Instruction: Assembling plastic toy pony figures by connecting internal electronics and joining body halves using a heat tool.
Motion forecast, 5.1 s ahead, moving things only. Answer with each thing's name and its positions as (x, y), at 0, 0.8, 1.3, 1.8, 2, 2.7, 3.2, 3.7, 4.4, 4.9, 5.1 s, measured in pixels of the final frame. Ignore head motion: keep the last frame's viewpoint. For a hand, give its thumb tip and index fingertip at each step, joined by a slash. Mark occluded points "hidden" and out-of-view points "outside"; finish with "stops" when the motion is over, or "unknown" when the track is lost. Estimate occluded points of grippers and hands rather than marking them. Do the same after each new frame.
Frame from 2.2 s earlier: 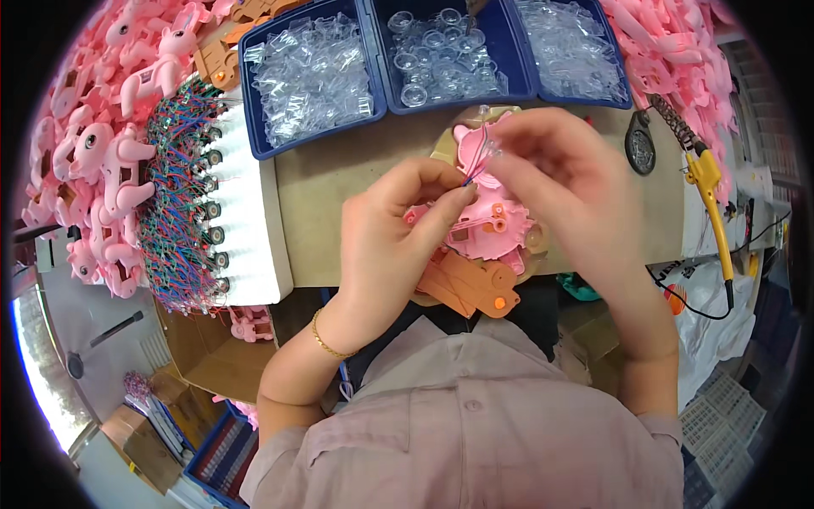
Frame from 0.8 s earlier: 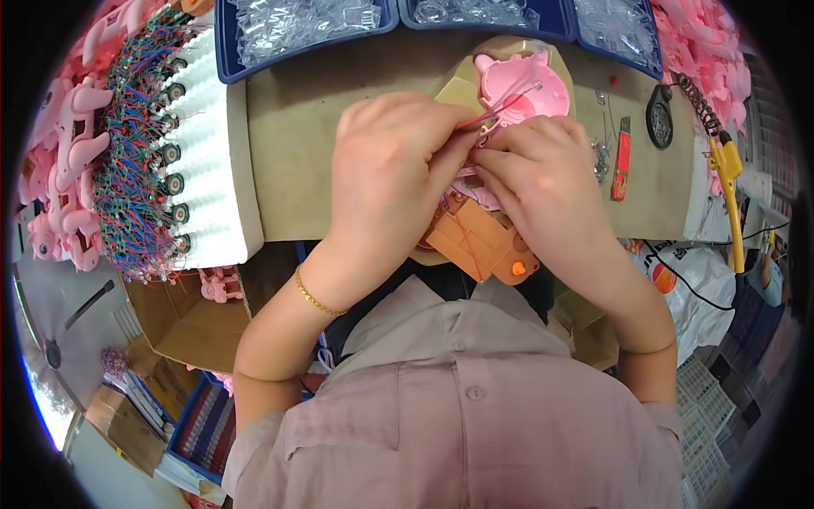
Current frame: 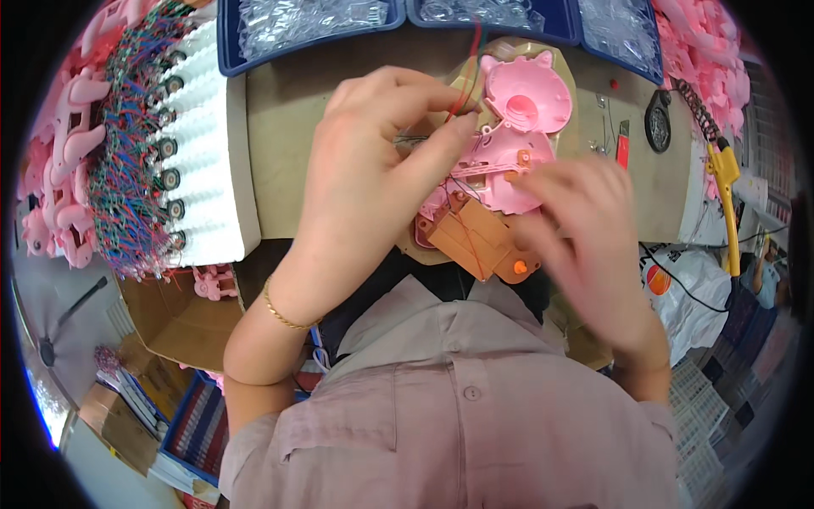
orange gearbox: (481, 242) (488, 194) (486, 186) (521, 176) (520, 176) (495, 181) stops
wire harness with speaker and LEDs: (453, 120) (414, 120) (414, 120) (414, 120) (414, 120) (471, 128) (487, 139) (492, 131) (480, 140) (484, 136) (490, 135)
left hand: (463, 126)/(459, 105) (401, 207)/(398, 183) (407, 238)/(426, 201) (461, 210)/(487, 159) (482, 212)/(508, 165) (467, 145)/(460, 124) (470, 167)/(480, 148) (470, 144)/(462, 130) (464, 150)/(463, 135) (471, 144)/(466, 136) (474, 158)/(467, 147)
right hand: (514, 237)/(522, 185) (524, 222)/(502, 153) (529, 222)/(491, 145) (549, 212)/(559, 148) (544, 208)/(550, 147) (495, 121)/(472, 104) (444, 98)/(439, 76) (529, 120)/(531, 95) (540, 118)/(537, 104) (532, 232)/(540, 207) (498, 241)/(497, 210)

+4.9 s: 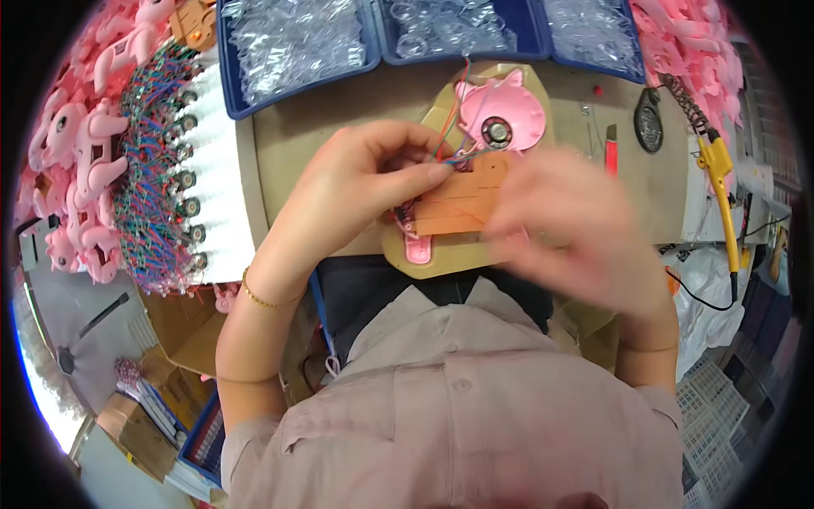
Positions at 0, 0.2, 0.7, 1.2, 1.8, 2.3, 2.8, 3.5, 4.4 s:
wire harness with speaker and LEDs: (453, 159) (456, 158) (478, 186) (488, 161) (464, 180) (458, 196) (451, 196) (451, 191) (455, 198)
left hand: (440, 168)/(440, 160) (443, 180)/(438, 171) (453, 236)/(468, 202) (499, 222)/(498, 208) (442, 224)/(454, 198) (456, 253)/(483, 229) (463, 253)/(478, 237) (463, 266)/(480, 232) (156, 28)/(145, 34)
right hand: (496, 242)/(498, 219) (475, 252)/(467, 224) (535, 263)/(537, 241) (564, 264)/(561, 252) (553, 209)/(567, 201) (550, 189)/(548, 177) (540, 199)/(541, 185) (549, 189)/(548, 169) (495, 20)/(500, 21)

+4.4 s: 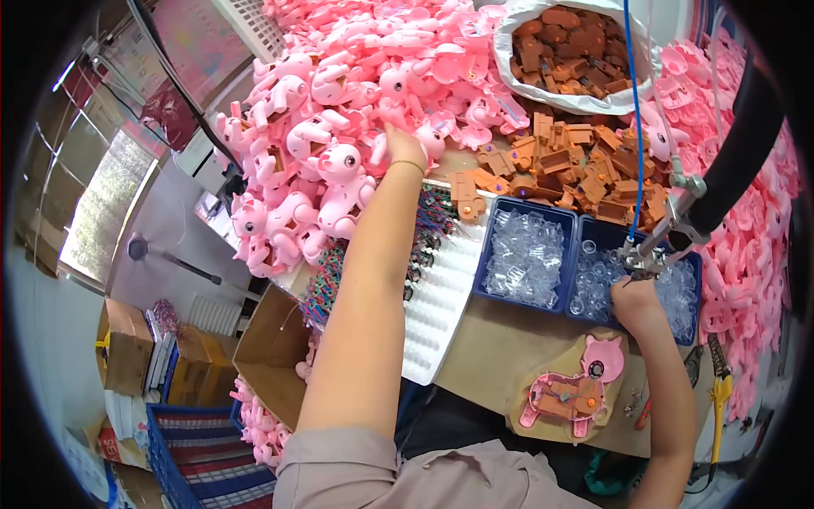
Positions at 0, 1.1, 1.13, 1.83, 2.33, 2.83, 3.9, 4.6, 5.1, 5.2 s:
pink pony body half with legs: (420, 140) (508, 338) (507, 334) (530, 360) (549, 374) (557, 380) (605, 404) (596, 392) (566, 394) (564, 393)
left hand: (422, 153)/(408, 145) (506, 355)/(502, 331) (505, 352)/(501, 329) (524, 370)/(523, 353) (539, 402)/(539, 376) (549, 410)/(546, 389) (557, 403)/(587, 384) (541, 423)/(566, 403) (537, 439)/(554, 421) (523, 450)/(544, 437)
right hand: (621, 291)/(623, 292) (593, 432)/(607, 416) (592, 431)/(607, 415) (557, 442)/(555, 432) (568, 416)/(570, 407) (563, 408)/(572, 403) (623, 405)/(622, 372) (587, 412)/(584, 378) (574, 420)/(567, 366) (576, 423)/(564, 373)

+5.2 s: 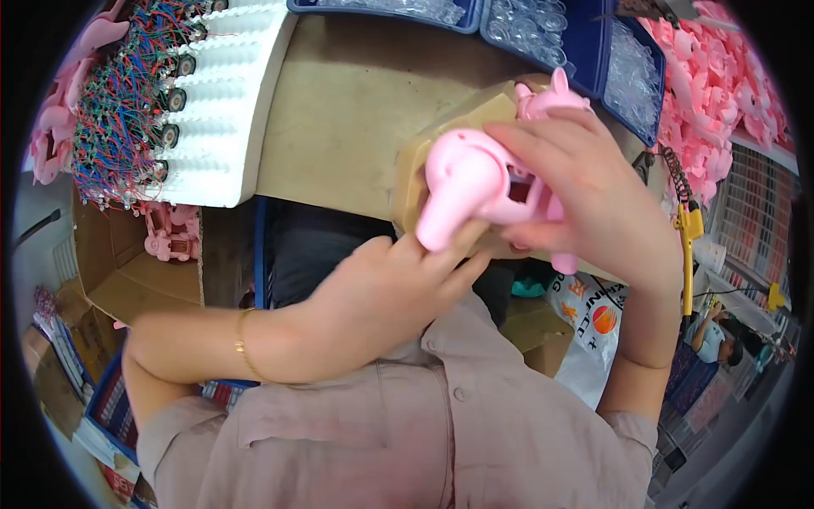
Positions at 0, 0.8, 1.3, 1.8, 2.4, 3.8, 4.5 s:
pink pony body half: (527, 99) (527, 99) (527, 99) hidden hidden hidden (655, 286)
pink pony body half with legs: (499, 176) (498, 177) (537, 146) (537, 170) (536, 162) (544, 180) (596, 249)
left hand: (437, 280)/(468, 255) (399, 217)/(422, 179) (521, 213)/(540, 137) (494, 226)/(540, 169) (507, 229)/(524, 171) (514, 238)/(508, 159) (528, 252)/(557, 177)
right hand: (524, 231)/(495, 135) (529, 236)/(502, 148) (539, 227)/(539, 169) (526, 256)/(505, 268) (531, 74)/(533, 83) (573, 118)/(563, 108) (757, 283)/(680, 248)

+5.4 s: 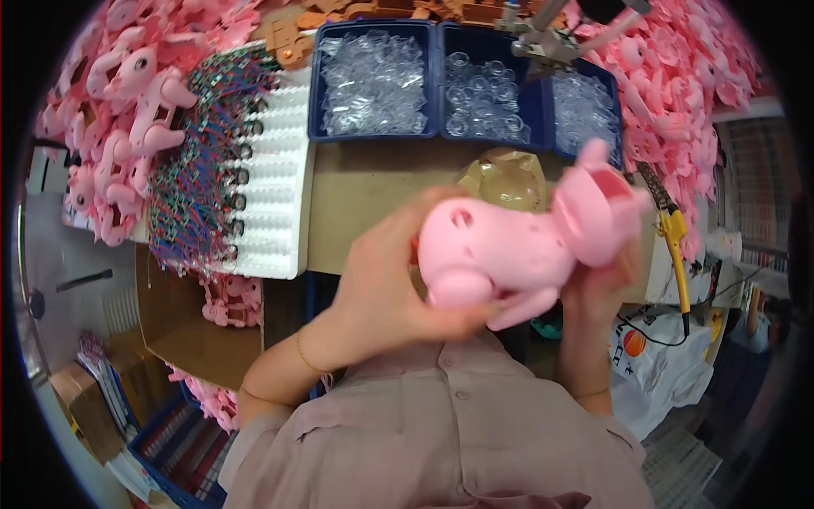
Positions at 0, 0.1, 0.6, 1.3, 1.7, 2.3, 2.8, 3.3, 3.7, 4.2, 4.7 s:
pink pony body half: (509, 219) (520, 203) (535, 295) (500, 382) (496, 374) (523, 289) (502, 352) (504, 376) (493, 287) (193, 337) hidden
pink pony body half with legs: (509, 252) (518, 233) (491, 285) (465, 371) (465, 359) (458, 268) (447, 327) (457, 364) (436, 275) (173, 346) (271, 236)
clear plastic dome: hidden hidden (537, 336) (490, 425) (488, 412) (534, 280) (499, 329) (491, 376) (498, 221) hidden hidden
left hand: (485, 313)/(457, 199) (484, 291)/(467, 185) (480, 350)/(477, 235) (480, 389)/(483, 364) (484, 366)/(485, 344) (463, 320)/(458, 250) (441, 345)/(459, 317) (442, 407)/(474, 354) (408, 246)/(459, 263) (166, 342)/(177, 336) (268, 241)/(253, 247)
right hand: (636, 227)/(599, 165) (624, 204)/(601, 151) (565, 283)/(500, 242) (503, 390)/(473, 365) (502, 366)/(465, 352) (539, 264)/(479, 246) (517, 406)/(478, 281) (532, 446)/(472, 325) (525, 303)/(482, 228) (516, 272)/(495, 260) (512, 279)/(504, 268)

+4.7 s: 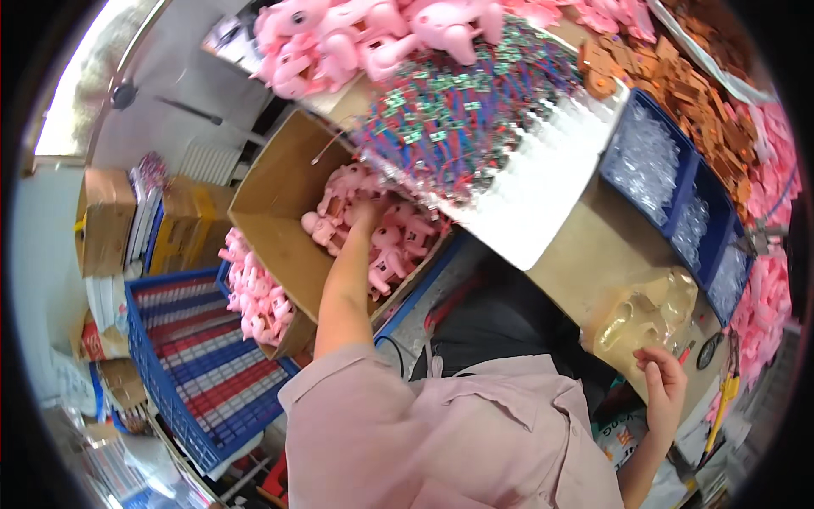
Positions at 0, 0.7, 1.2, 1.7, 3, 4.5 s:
orange gearbox: hidden hidden hidden (651, 31) (591, 240) (663, 347)
left hand: (352, 198)/(328, 194) (298, 202)/(288, 182) (519, 362)/(532, 317) (637, 53)/(643, 37) (566, 270)/(586, 233) (650, 369)/(663, 321)
right hand: (647, 362)/(641, 350) (748, 236)/(741, 234) (712, 149)/(713, 141) (763, 176)/(762, 159) unknown

